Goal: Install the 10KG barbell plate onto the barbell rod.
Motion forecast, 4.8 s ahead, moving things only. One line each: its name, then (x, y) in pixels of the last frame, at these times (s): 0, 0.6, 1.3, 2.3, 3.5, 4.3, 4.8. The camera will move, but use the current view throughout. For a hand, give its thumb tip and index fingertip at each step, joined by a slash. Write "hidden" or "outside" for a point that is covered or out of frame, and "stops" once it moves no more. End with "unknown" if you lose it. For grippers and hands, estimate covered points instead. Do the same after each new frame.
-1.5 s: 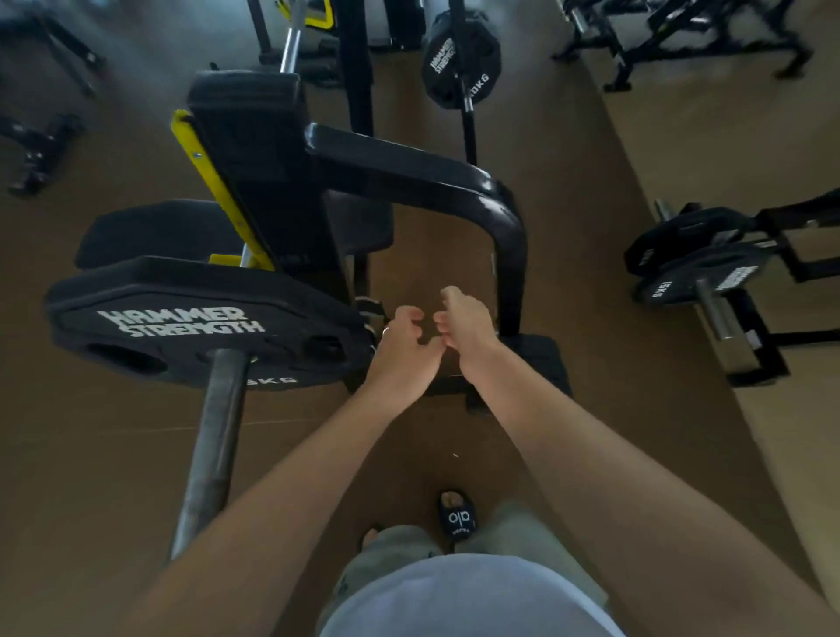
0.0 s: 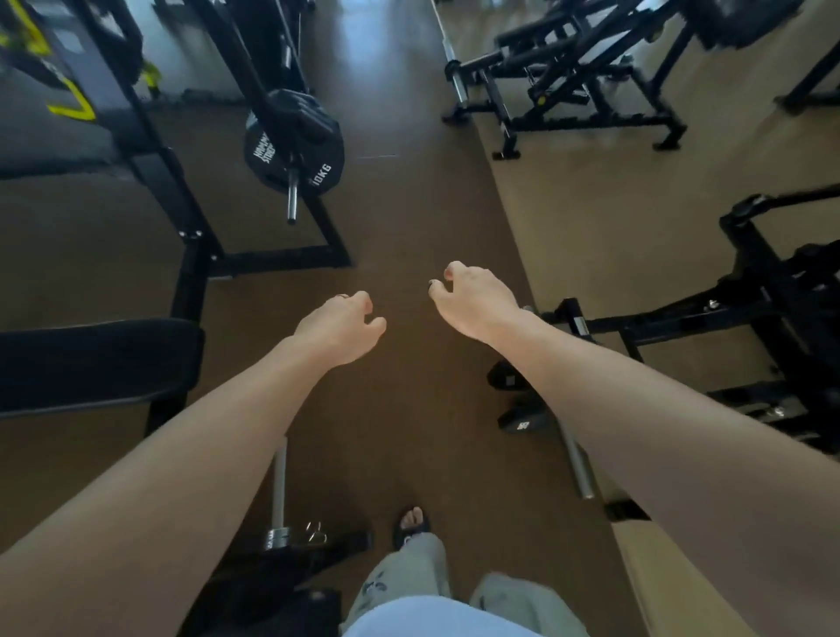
black 10KG weight plate: hidden (297, 103) (297, 103) (297, 103) (297, 122) (293, 116) (295, 116)
left hand: (382, 313)/(368, 303) (368, 120)/(359, 118) (323, 45)/(312, 46) (297, 84)/(260, 90) (298, 91)/(258, 93) stops
right hand: (436, 277)/(448, 277) (382, 88)/(389, 99) (326, 22)/(333, 40) (279, 82)/(283, 89) (250, 99)/(255, 115) (251, 94)/(266, 110) (262, 94)/(280, 109)

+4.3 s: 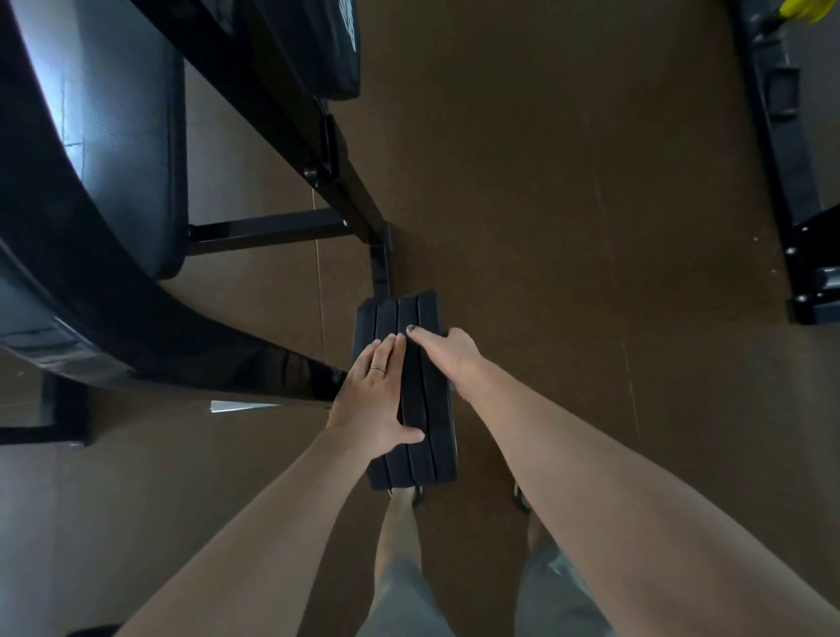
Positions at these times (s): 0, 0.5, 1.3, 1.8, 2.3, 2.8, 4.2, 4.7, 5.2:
black 10KG weight plate: (438, 387) (452, 388) (530, 383) (700, 389) (833, 253) (782, 112) outside outside outside
left hand: (428, 426)/(397, 328) (429, 427)/(395, 330) (420, 427)/(390, 329) (631, 364)/(541, 363) (659, 249)/(712, 284) (669, 127)/(663, 186) outside unknown
right hand: (407, 322)/(436, 334) (426, 339)/(451, 361) (518, 376)/(530, 379) (738, 392)/(759, 399) unknown

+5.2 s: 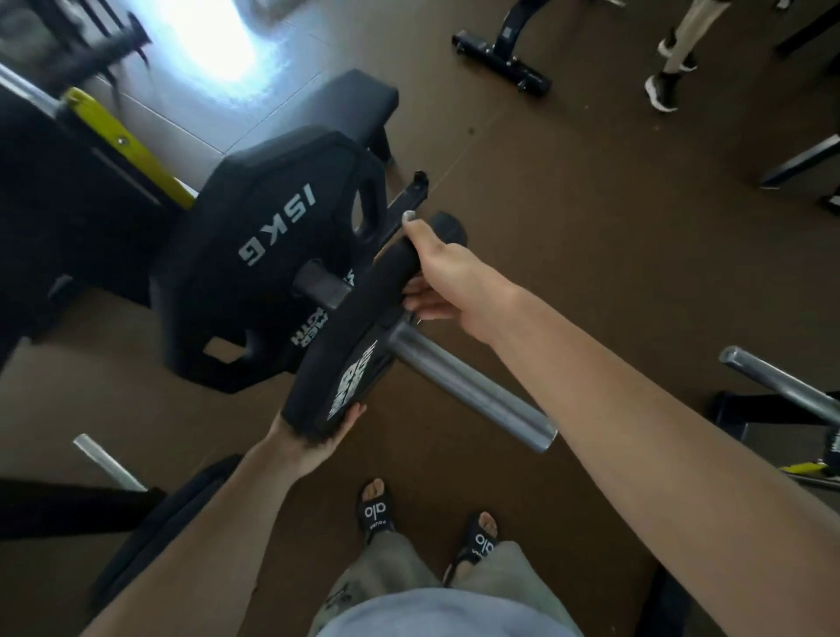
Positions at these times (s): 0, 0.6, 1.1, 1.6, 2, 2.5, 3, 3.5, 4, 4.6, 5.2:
black 10KG weight plate: (371, 328) (365, 319) (324, 284) (330, 252) (286, 268) stops
black 10KG weight plate: (190, 532) (190, 532) (190, 532) (190, 532) (190, 532) (190, 532) (190, 532) (190, 532) (196, 557) (202, 568) (208, 559)
left hand: (325, 365)/(349, 383) (280, 415)/(317, 390) (235, 386)/(277, 362) (199, 440)/(217, 442) (178, 578)/(166, 552) (162, 592)/(149, 558) (165, 587)/(149, 569) outside/(116, 632) outside/(115, 633) outside/(141, 632) outside/(173, 627)
right hand: (406, 218)/(402, 271) (434, 212)/(423, 229) (362, 170)/(383, 191) (311, 312)/(298, 317) (258, 499)/(257, 516) (212, 542)/(224, 538) (253, 471)/(263, 472) (185, 529)/(198, 508) (236, 475)/(244, 477) (226, 511)/(240, 498) (246, 474)/(254, 473)

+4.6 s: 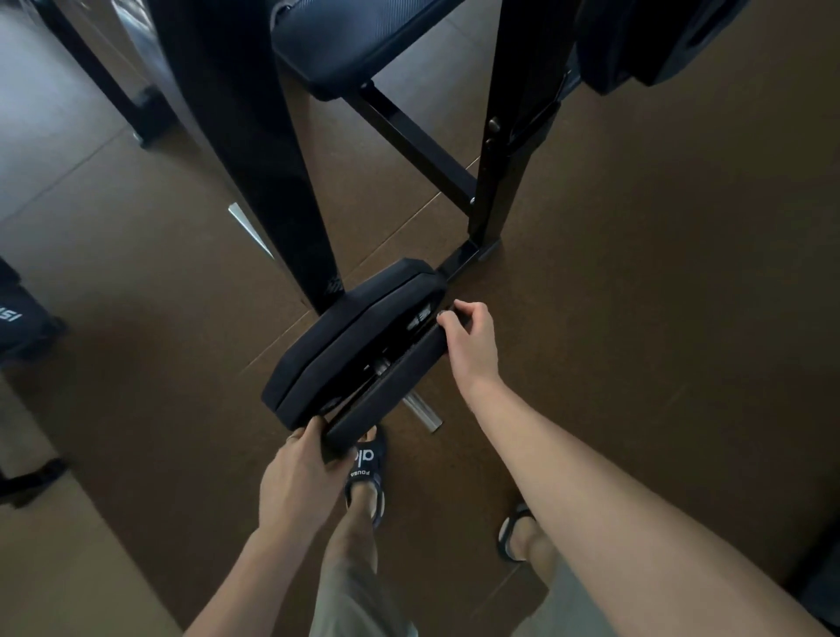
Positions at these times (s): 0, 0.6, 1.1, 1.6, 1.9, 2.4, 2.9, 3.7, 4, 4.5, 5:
black 10KG weight plate: (392, 381) (388, 376) (438, 417) (688, 523) outside outside outside outside outside outside outside
left hand: (355, 446)/(330, 430) (373, 473)/(355, 436) (397, 497)/(394, 431) (627, 628)/(630, 541) outside outside outside outside unknown
right hand: (440, 315)/(449, 308) (448, 285)/(439, 296) (494, 341)/(480, 361) (790, 431)/(761, 443) outside outside outside outside unknown

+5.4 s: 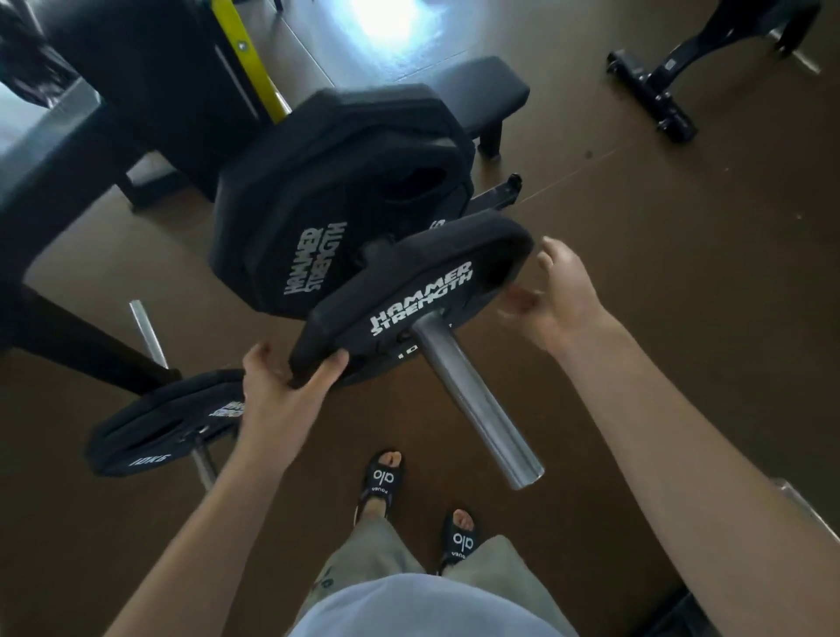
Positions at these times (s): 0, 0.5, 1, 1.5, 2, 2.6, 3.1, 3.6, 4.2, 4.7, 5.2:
black 10KG weight plate: (413, 302) (395, 270) (377, 237) (274, 312) stops
black 10KG weight plate: (181, 429) (181, 429) (181, 429) (181, 429) (181, 429) (181, 429) (184, 417) (181, 437) (212, 517) (143, 587) outside
left hand: (345, 343)/(278, 344) (326, 318)/(338, 316) (307, 275)/(324, 282) (274, 506)/(267, 502) (82, 567)/(77, 542) (80, 482)/(88, 443) (116, 421)/(128, 406) (129, 416)/(136, 406) (113, 436)/(122, 402) (55, 543)/(87, 463) outside
right hand: (531, 241)/(509, 243) (496, 220)/(448, 239) (472, 178)/(421, 201) (321, 354)/(318, 351) (151, 466)/(169, 461) (121, 419)/(153, 436) (152, 396)/(168, 423) (176, 410)/(186, 436) (167, 522)/(194, 519) (82, 596)/(116, 589) outside

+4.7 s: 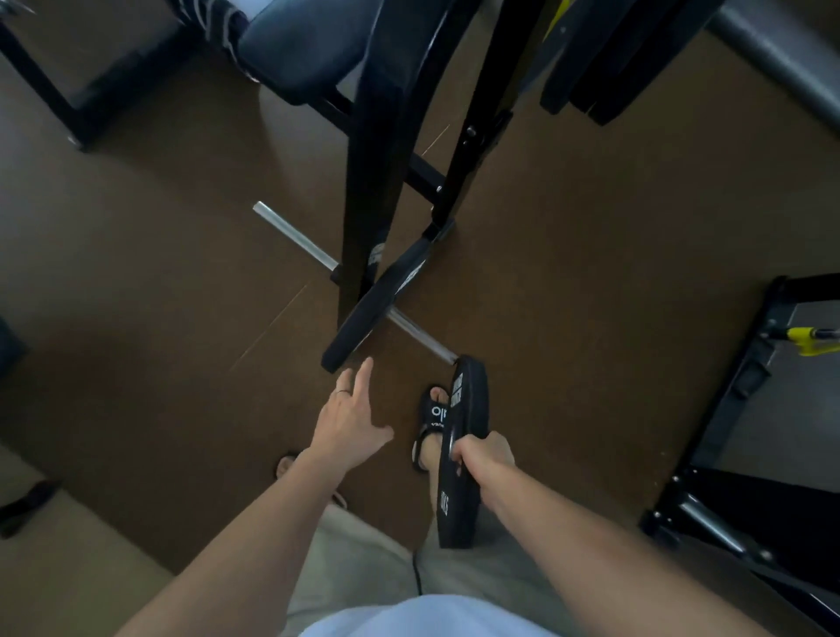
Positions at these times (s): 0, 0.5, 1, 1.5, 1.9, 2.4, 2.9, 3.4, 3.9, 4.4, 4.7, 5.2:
black 10KG weight plate: (462, 450) (350, 536) (84, 537) outside outside outside outside outside outside outside outside outside
left hand: (389, 432)/(369, 357) (286, 494)/(333, 417) outside outside outside outside outside outside outside outside outside outside
right hand: (455, 458)/(465, 449) (321, 577)/(327, 543) (7, 611)/outside outside outside outside outside outside outside outside outside outside

